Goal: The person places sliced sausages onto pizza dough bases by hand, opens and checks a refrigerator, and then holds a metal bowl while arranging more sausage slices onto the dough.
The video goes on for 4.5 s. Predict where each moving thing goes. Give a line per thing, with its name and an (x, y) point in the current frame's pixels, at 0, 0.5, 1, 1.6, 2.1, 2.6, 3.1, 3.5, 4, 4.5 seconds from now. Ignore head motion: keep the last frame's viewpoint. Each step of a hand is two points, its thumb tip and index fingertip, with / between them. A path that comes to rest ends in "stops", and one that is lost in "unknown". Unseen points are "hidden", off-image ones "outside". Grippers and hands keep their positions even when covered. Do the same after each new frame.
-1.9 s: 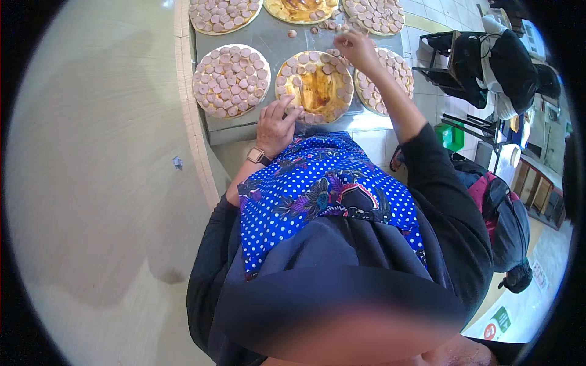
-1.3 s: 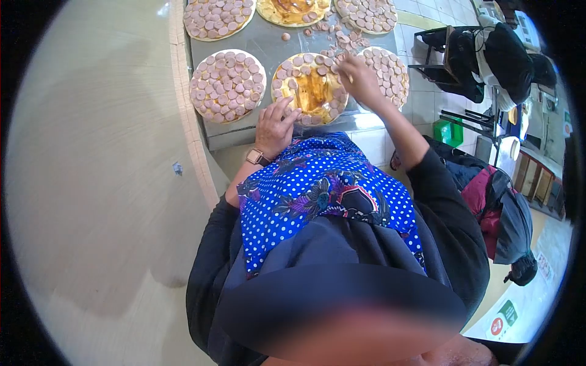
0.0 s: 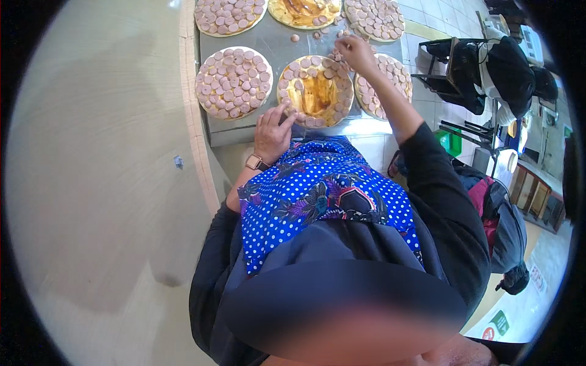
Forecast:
left hand: (288, 126)/(297, 114) (285, 127)/(294, 115) (309, 97)/(320, 85) (325, 88)/(331, 74) (296, 102)/(298, 88) (286, 104)/(286, 92) (290, 107)/(292, 92) (313, 90)/(315, 71) (314, 87)/(313, 71) (294, 100)/(292, 84)
right hand: (334, 49)/(335, 45) (331, 41)/(335, 39) (340, 80)/(340, 76) (352, 44)/(354, 40) (352, 45)/(351, 38) (359, 52)/(354, 46) (358, 50)/(358, 46) (353, 51)/(351, 48) (354, 51)/(354, 47) (357, 46)/(356, 42)

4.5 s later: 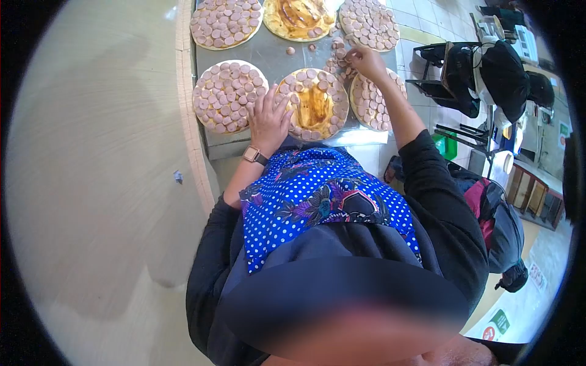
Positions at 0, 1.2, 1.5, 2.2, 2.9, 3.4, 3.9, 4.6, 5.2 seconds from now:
left hand: (290, 113)/(288, 97) (279, 116)/(277, 105) (283, 118)/(279, 106) (277, 122)/(273, 109) (284, 119)/(281, 107) (295, 111)/(291, 95) (298, 107)/(293, 92) (291, 114)/(287, 100) (280, 122)/(274, 110)
right hand: (351, 57)/(350, 53) (351, 58)/(354, 54) (326, 79)/(326, 77) (347, 58)/(344, 54) (319, 62)/(321, 59) (310, 93)/(298, 89) (306, 92)/(308, 88) (343, 50)/(345, 47) (330, 65)/(332, 63)

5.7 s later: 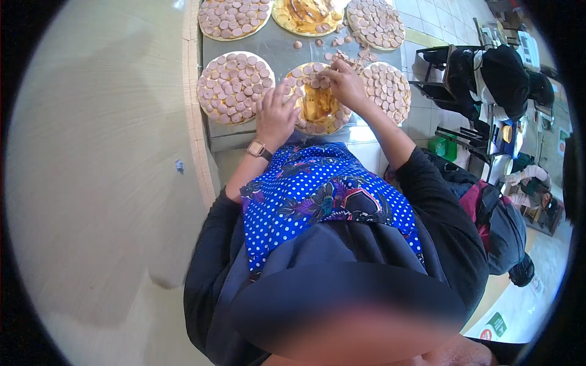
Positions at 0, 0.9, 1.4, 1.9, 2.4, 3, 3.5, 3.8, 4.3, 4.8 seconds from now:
pile of loose sausage slices: (350, 55) (350, 55) (350, 55) (350, 55) (350, 55) (350, 55) (350, 55) (350, 55) (350, 55) (337, 53)
left hand: (300, 110)/(297, 96) (313, 96)/(311, 80) (292, 111)/(287, 97) (286, 111)/(282, 99) (286, 112)/(281, 102) (285, 115)/(281, 105) (280, 117)/(279, 106) (276, 117)/(274, 105) (277, 116)/(275, 104) (272, 118)/(269, 107)
right hand: (330, 79)/(323, 75) (344, 78)/(337, 71) (361, 54)/(362, 50) (369, 57)/(367, 53) (351, 59)/(349, 57) (327, 73)/(325, 67) (294, 97)/(291, 93) (345, 55)/(344, 49) (353, 41)/(349, 33) (346, 36)/(343, 28)

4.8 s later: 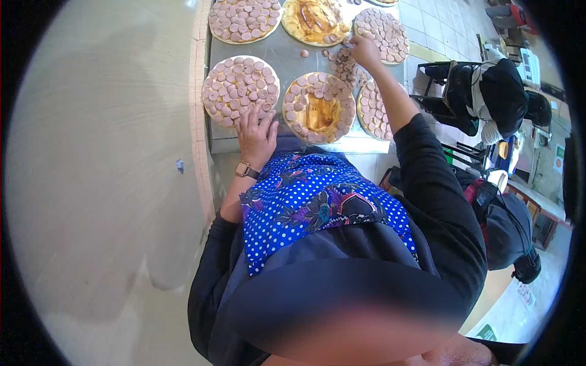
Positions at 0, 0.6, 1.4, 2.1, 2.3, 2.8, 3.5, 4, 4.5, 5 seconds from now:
pile of loose sausage slices: (344, 64) (346, 65) (333, 61) stops
right hand: (352, 48)/(350, 40) (359, 72)/(361, 57) (347, 75)/(346, 68) (335, 61)/(341, 58) (338, 58)/(343, 59) (342, 60)/(344, 55) (313, 102)/(314, 97) (357, 61)/(352, 56) (363, 48)/(356, 42) (365, 55)/(358, 48)

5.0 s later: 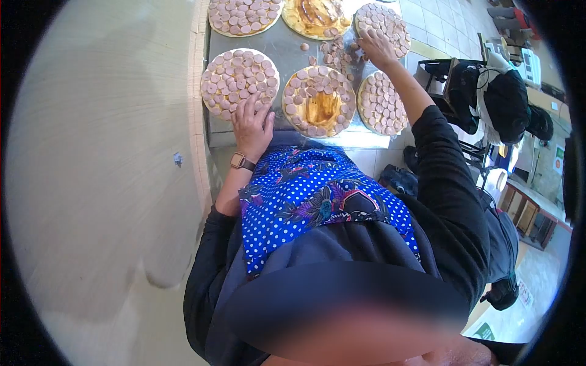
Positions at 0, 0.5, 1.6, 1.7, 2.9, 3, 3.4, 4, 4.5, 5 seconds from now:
pile of loose sausage slices: (334, 55) (334, 55) (300, 53) (303, 52) (303, 52) (303, 52) (296, 52) stops
left hand: (272, 115)/(270, 106) (274, 115)/(273, 104) (275, 119)/(274, 108) (272, 118)/(270, 107) (269, 119)/(266, 109) (270, 118)/(267, 109) (268, 120)/(266, 110) (276, 113)/(275, 102) (334, 108)/(333, 98) (404, 126)/(405, 116)
right hand: (366, 49)/(360, 43) (355, 75)/(354, 69) (308, 54)/(294, 43) (328, 43)/(316, 35) (348, 72)/(346, 68) (344, 65)/(342, 60) (311, 54)/(308, 44) (349, 50)/(348, 40) (438, 94)/(436, 84) (418, 158)/(416, 157)

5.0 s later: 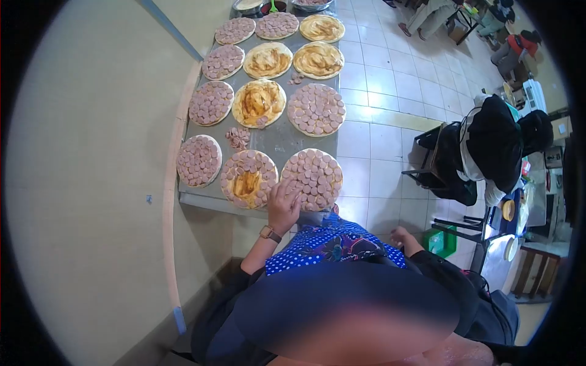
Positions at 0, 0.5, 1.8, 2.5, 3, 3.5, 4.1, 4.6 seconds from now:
metal bowl of sausage slices: (312, 3) (312, 3) (312, 3) outside (341, 16) (382, 67) (393, 106) (372, 127)
left hand: (299, 199)/(300, 190) (318, 160)/(319, 150) (357, 20)/(355, 14) (361, 15)/(352, 11) (359, 21)/(348, 26) (405, 89)/(388, 90) (418, 127)/(401, 127) (400, 149)/(381, 149)
right hand: (389, 236)/(388, 236) (397, 185)/(394, 181) (351, 5)/(348, 9) outside (344, 8)/(338, 12) (387, 68)/(366, 66) (413, 98)/(394, 112) (383, 119)/(371, 130)

